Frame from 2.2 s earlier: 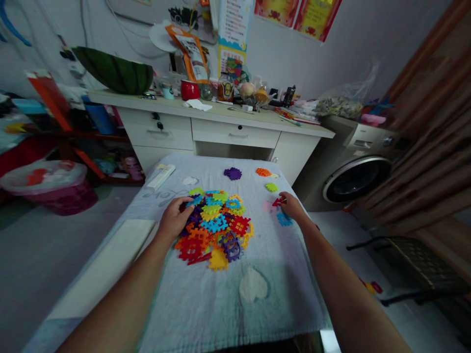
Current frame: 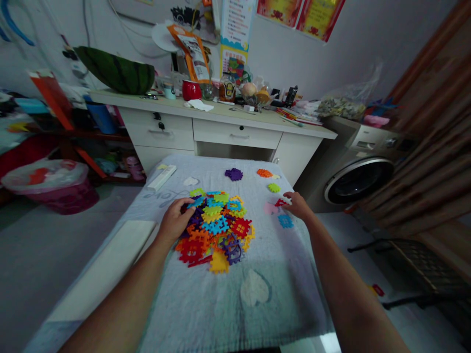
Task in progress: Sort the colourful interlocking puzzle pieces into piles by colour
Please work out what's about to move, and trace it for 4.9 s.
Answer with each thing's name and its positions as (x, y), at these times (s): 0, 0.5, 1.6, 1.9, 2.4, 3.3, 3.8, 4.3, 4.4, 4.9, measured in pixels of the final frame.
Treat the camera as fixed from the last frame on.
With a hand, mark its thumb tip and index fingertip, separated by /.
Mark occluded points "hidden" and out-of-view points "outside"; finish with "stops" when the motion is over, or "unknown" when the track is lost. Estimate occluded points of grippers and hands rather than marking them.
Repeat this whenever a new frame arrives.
blue square puzzle piece: (234, 206) (234, 206) (234, 206) (243, 201) (293, 215) (292, 218) stops
right hand: (283, 206)/(283, 199) (286, 224)/(287, 214) (236, 212)/(233, 208) (249, 205)/(246, 204) (297, 213)/(294, 214) (291, 220)/(290, 211) (286, 214)/(285, 206) (249, 237)/(243, 225) (251, 235)/(244, 226) (252, 227)/(249, 226)

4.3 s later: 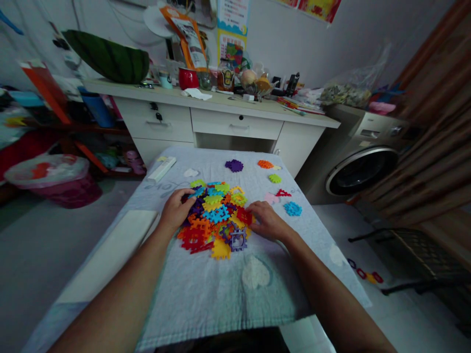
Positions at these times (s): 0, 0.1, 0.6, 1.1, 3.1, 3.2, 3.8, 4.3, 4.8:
red square puzzle piece: (244, 216) (245, 215) (249, 213) (288, 187) (285, 191) stops
lime green puzzle piece: (238, 199) (238, 199) (238, 199) (238, 199) (281, 173) (280, 174) (276, 178) stops
right hand: (250, 225)/(244, 213) (252, 223)/(245, 215) (253, 215)/(250, 214) (292, 186)/(294, 184) (286, 177)/(281, 176) (286, 178)/(282, 177) (259, 184)/(256, 181) (247, 195)/(240, 194) (250, 193)/(246, 191)

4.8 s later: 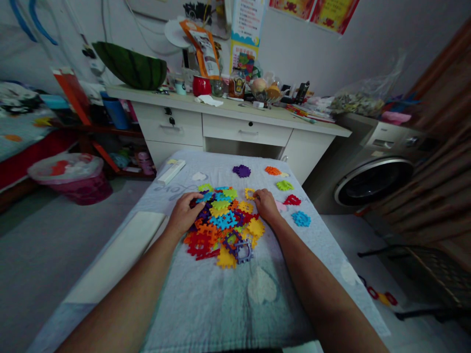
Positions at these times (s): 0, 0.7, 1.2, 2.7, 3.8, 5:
yellow square frame piece: (250, 194) (258, 196) (299, 237) (311, 246) hidden hidden
solid yellow puzzle piece: (255, 227) (255, 227) (255, 227) (260, 232) (314, 245) (319, 247)
right hand: (257, 200)/(253, 198) (265, 201)/(259, 199) (308, 242)/(301, 238) (257, 237)/(257, 226) (322, 239)/(320, 235) (256, 222)/(253, 220)

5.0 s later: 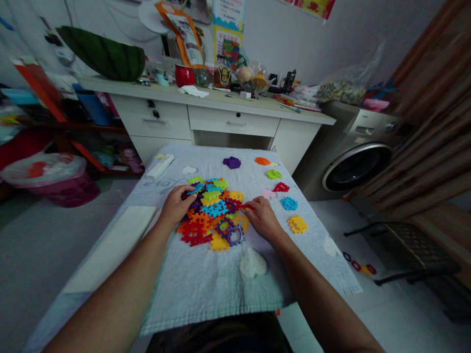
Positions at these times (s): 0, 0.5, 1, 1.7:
red triangle puzzle piece: (242, 209) (254, 196) (262, 192) (271, 186)
right hand: (246, 209)/(243, 207) (262, 199)/(260, 199) unknown

